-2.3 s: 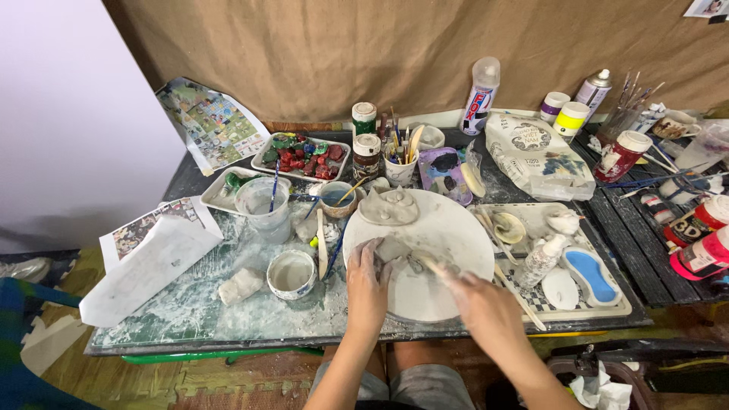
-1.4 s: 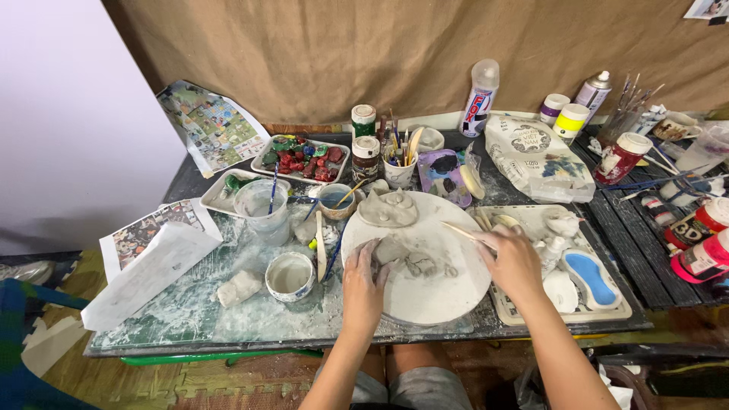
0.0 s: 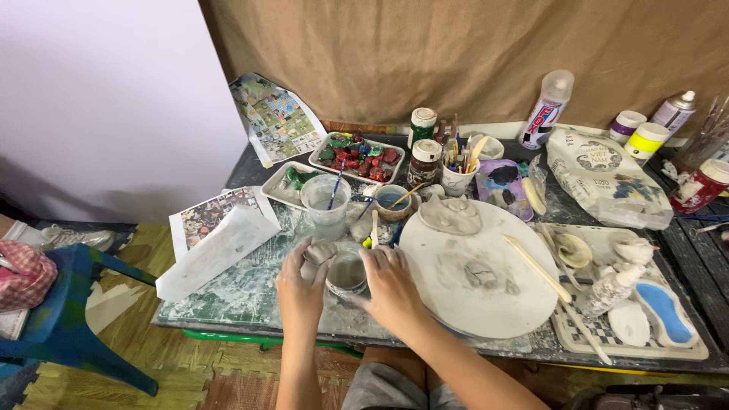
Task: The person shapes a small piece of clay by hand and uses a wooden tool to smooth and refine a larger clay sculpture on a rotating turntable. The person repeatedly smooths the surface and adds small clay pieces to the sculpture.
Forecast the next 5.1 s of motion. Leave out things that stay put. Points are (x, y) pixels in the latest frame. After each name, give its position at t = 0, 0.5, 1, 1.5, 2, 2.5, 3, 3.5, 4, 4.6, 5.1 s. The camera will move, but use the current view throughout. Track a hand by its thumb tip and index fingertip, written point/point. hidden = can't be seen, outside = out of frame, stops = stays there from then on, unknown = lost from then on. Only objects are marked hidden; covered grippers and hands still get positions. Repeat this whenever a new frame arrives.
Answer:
small dark gray clay piece: (480, 273) (480, 273) (480, 273) (480, 273) (480, 273) (480, 273) (486, 294) (480, 282) stops
left hand: (328, 262)/(309, 241) (322, 259)/(307, 237) (323, 258)/(311, 238) (315, 262)/(312, 244) (339, 300)/(324, 270) (407, 289)/(405, 261) (444, 282)/(445, 260) stops
right hand: (348, 299)/(365, 247) (339, 305)/(345, 255) (376, 289)/(380, 259) (463, 301)/(473, 275) (355, 309)/(343, 273) (486, 293)/(489, 274) (476, 302)/(484, 279) (466, 283)/(486, 266) (474, 291)/(482, 269) (487, 297)/(491, 269) (485, 323)/(489, 281)

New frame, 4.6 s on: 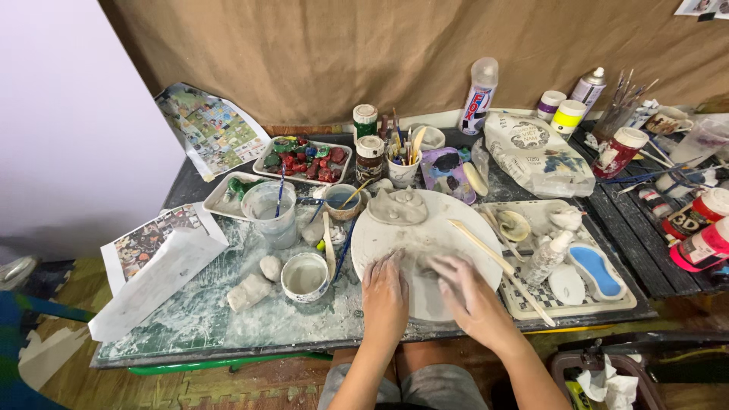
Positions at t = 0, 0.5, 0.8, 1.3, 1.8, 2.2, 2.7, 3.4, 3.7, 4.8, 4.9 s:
small dark gray clay piece: (436, 264) (433, 267) (433, 268) (433, 270) (433, 272) (429, 270) (422, 290) (421, 295) (420, 308) hidden hidden
left hand: (401, 275)/(399, 252) (401, 277)/(397, 255) (401, 279)/(398, 256) (400, 276)/(398, 256) (399, 277)/(396, 255) (396, 281)/(391, 252) (392, 282)/(372, 250) (393, 277)/(374, 252) (392, 276)/(372, 253) (387, 286)/(371, 254) (388, 288)/(373, 255)
right hand: (438, 283)/(438, 255) (440, 308)/(438, 267) (442, 298)/(434, 260) (437, 303)/(439, 265) (432, 299)/(443, 249) (425, 281)/(432, 243) (419, 302)/(422, 269) (421, 309)/(417, 277) (415, 322)/(411, 289) (450, 274)/(445, 252) (437, 268)/(430, 254)

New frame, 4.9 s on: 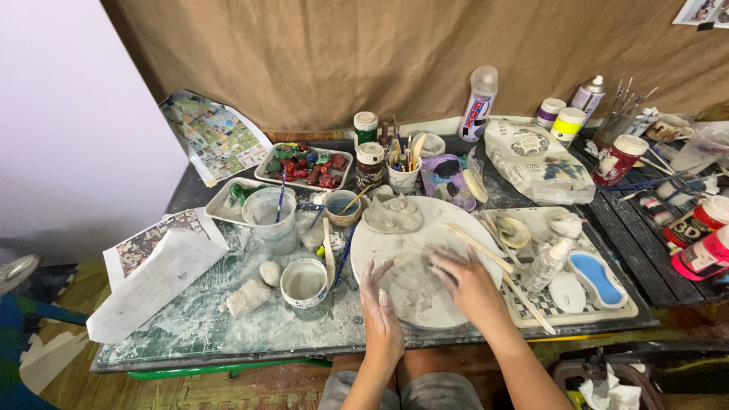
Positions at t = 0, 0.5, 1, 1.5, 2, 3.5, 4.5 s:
small dark gray clay piece: hidden (423, 299) (420, 301) (413, 297) (409, 312) (427, 288) hidden
left hand: (384, 292)/(370, 259) (378, 297)/(369, 262) (394, 286)/(398, 266) (393, 285)/(396, 263) (391, 287)/(381, 256) (413, 262)/(414, 244) (450, 293)/(427, 223)
right hand: (433, 272)/(427, 258) (427, 312)/(414, 296) (433, 323)/(423, 299) (422, 317)/(410, 279) (424, 338)/(413, 317) (422, 292)/(440, 255) (442, 265)/(430, 246)

